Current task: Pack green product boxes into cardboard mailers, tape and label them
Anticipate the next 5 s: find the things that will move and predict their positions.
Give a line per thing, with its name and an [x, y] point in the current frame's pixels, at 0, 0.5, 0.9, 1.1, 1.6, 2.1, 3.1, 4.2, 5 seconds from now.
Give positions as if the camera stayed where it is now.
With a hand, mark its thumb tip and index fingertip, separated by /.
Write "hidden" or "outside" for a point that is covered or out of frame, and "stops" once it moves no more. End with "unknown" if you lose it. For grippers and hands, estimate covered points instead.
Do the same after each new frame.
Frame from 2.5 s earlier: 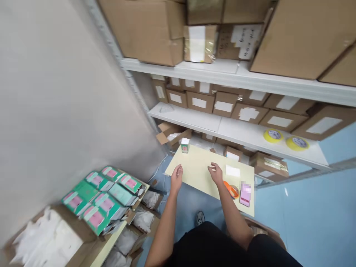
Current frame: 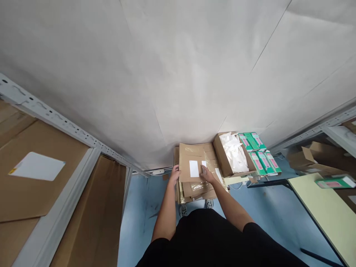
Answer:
brown cardboard mailer box: [192, 163] [201, 156] [255, 163] [296, 183] [352, 218] outside outside outside outside
left hand: [183, 171]/[181, 165] [189, 164]/[186, 155] [238, 172]/[233, 156] [274, 186]/[268, 168] [325, 204]/[321, 191] [352, 194]/[349, 189] outside outside outside
right hand: [202, 174]/[202, 165] [216, 169]/[216, 158] [283, 190]/[279, 174] [331, 220]/[327, 202] outside outside outside outside outside

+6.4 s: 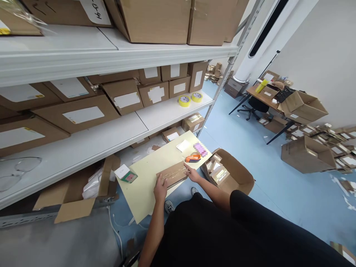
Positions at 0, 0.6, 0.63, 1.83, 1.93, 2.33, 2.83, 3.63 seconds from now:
brown cardboard mailer box: [172, 176] [176, 177] [177, 177] [175, 173] [175, 173] [176, 172] [176, 174] [181, 175]
orange and blue tape dispenser: [193, 157] [193, 157] [193, 157] [192, 158] [192, 157] [190, 156] [182, 165] [181, 166]
left hand: [165, 179]/[160, 174] [169, 179]/[162, 176] [170, 181]/[163, 178] [167, 172]/[162, 175] [167, 172]/[162, 176] [167, 173]/[162, 177] [169, 172]/[163, 175] [174, 162]/[171, 165]
right hand: [184, 173]/[183, 163] [187, 170]/[183, 163] [188, 172]/[184, 164] [196, 164]/[193, 160] [195, 164]/[193, 159] [193, 158]/[192, 155] [184, 170]/[182, 167] [184, 169]/[183, 168]

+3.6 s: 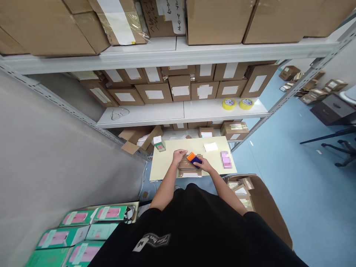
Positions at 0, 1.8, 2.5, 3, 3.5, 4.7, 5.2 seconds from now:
brown cardboard mailer box: [189, 166] [190, 166] [192, 166] [193, 165] [192, 165] [189, 158] [184, 157]
orange and blue tape dispenser: [194, 159] [188, 161] [195, 161] [219, 162] [214, 159] [217, 162] [217, 162]
left hand: [188, 151]/[186, 153] [178, 164]/[176, 158] [183, 170]/[182, 158] [182, 170]/[183, 157] [184, 169]/[183, 157] [177, 151]/[176, 153] [176, 159]/[176, 153]
right hand: [194, 163]/[195, 162] [185, 160]/[192, 160] [192, 162]/[199, 159] [217, 162]/[223, 160] [212, 161]/[215, 162] [199, 149]/[201, 150] [192, 158]/[195, 153]

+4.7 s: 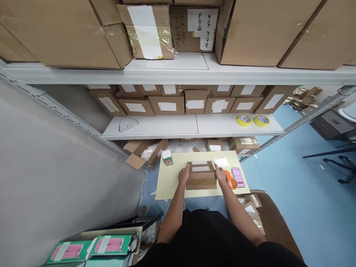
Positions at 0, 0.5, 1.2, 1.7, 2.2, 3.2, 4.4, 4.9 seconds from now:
brown cardboard mailer box: [201, 175] [194, 173] [199, 166] [199, 164] [199, 168] [202, 178] outside outside
left hand: [189, 167]/[187, 169] [187, 175]/[186, 169] [187, 168]/[186, 163] [195, 171]/[196, 167] [195, 176]/[191, 175] [200, 193]/[200, 191] outside outside
right hand: [213, 166]/[214, 166] [204, 175]/[206, 169] [216, 177]/[217, 169] [204, 171]/[204, 166] [204, 180]/[209, 161] unknown

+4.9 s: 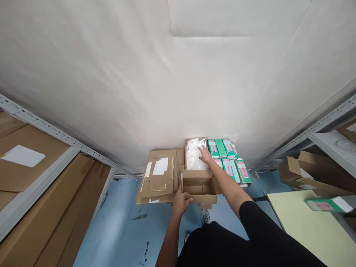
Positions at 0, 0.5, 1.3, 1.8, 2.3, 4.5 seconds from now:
brown cardboard mailer box: [199, 188] [199, 187] [197, 189] [201, 197] [259, 212] outside
green product box: [328, 205] [328, 205] [328, 205] [328, 205] [328, 205] [321, 191]
small white packet: hidden [200, 148] [200, 159] [197, 201] [255, 216] hidden
left hand: [191, 200]/[190, 198] [192, 200]/[192, 197] [192, 203]/[190, 200] [197, 211]/[196, 207] [245, 221]/[244, 218] [328, 188]/[338, 186]
right hand: [200, 157]/[198, 148] [201, 153]/[198, 153] [203, 163]/[200, 158] [205, 201]/[204, 188] [278, 225]/[284, 211] [333, 199]/[340, 194]

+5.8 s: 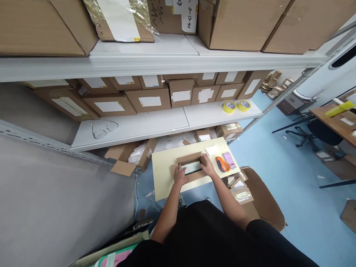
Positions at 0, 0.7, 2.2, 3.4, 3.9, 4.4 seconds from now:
brown cardboard mailer box: [191, 168] [198, 172] outside outside outside [209, 219]
green product box: [191, 168] [202, 175] outside outside outside [218, 226]
small white packet: hidden hidden hidden outside outside [198, 213]
left hand: [188, 180]/[186, 168] [193, 184]/[193, 182] outside outside outside [204, 233]/[204, 227]
right hand: [201, 165]/[202, 153] [208, 171]/[205, 160] outside outside outside [221, 201]/[213, 191]

